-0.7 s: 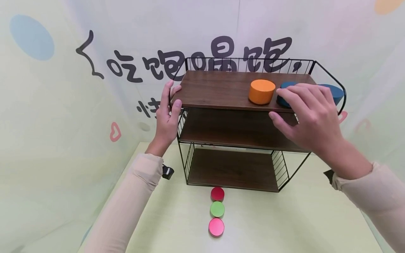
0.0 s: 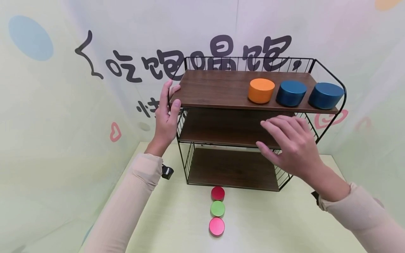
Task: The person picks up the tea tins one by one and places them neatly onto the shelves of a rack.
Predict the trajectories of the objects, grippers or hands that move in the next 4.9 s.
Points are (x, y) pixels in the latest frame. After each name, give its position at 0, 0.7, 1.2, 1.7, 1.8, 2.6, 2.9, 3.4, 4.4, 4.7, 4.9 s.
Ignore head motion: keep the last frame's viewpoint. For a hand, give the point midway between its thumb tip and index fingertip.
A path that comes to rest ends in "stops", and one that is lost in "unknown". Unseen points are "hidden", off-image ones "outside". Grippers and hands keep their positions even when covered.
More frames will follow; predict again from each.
right hand: (254, 132) (242, 166) (233, 185) (225, 204) (224, 208) (213, 227) (211, 230) stops

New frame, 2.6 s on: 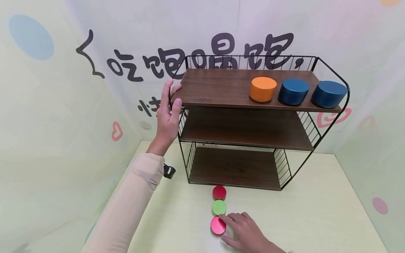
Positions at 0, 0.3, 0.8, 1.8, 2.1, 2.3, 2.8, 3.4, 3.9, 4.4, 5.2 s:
red tea tin: (218, 226) (218, 226) (217, 225) (218, 225) (218, 226) (218, 227) (220, 223) (219, 207) (220, 191) (220, 172) (222, 131)
right hand: (215, 226) (213, 229) (212, 228) (212, 226) (211, 227) (211, 227) (213, 224) (215, 209) (216, 193) (216, 176) (217, 136)

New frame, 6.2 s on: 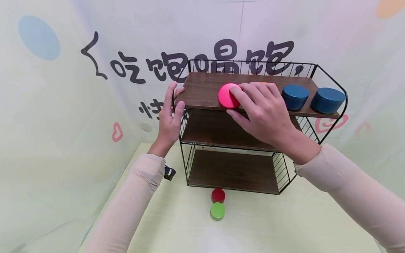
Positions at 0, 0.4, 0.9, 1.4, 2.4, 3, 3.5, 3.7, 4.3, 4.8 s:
right hand: (225, 100) (226, 96) (228, 94) (231, 99) (228, 151) (222, 171) (217, 185) (215, 191) (211, 204) (210, 209)

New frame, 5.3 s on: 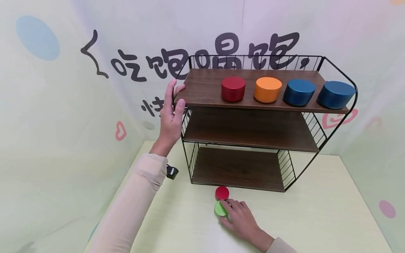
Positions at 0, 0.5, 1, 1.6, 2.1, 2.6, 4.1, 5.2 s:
green tea tin: (221, 209) (221, 209) (218, 208) (213, 201) (212, 192) (214, 179) (208, 119) (205, 88)
right hand: (215, 209) (214, 210) (212, 209) (207, 204) (207, 194) (209, 181) (203, 122) (199, 91)

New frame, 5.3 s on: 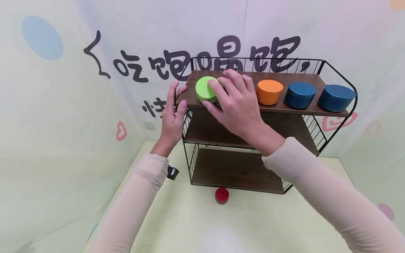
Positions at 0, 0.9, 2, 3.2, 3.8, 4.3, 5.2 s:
right hand: (202, 92) (210, 90) (216, 162) (216, 189) (214, 192) (214, 194) (214, 196)

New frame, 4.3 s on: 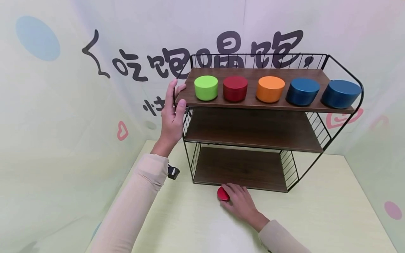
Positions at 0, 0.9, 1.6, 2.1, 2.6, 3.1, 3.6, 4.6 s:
red tea tin: (223, 194) (223, 196) (220, 198) (214, 190) (206, 175) (196, 152) (186, 131) (178, 85)
right hand: (216, 193) (216, 195) (212, 198) (207, 190) (200, 176) (190, 153) (183, 132) (173, 86)

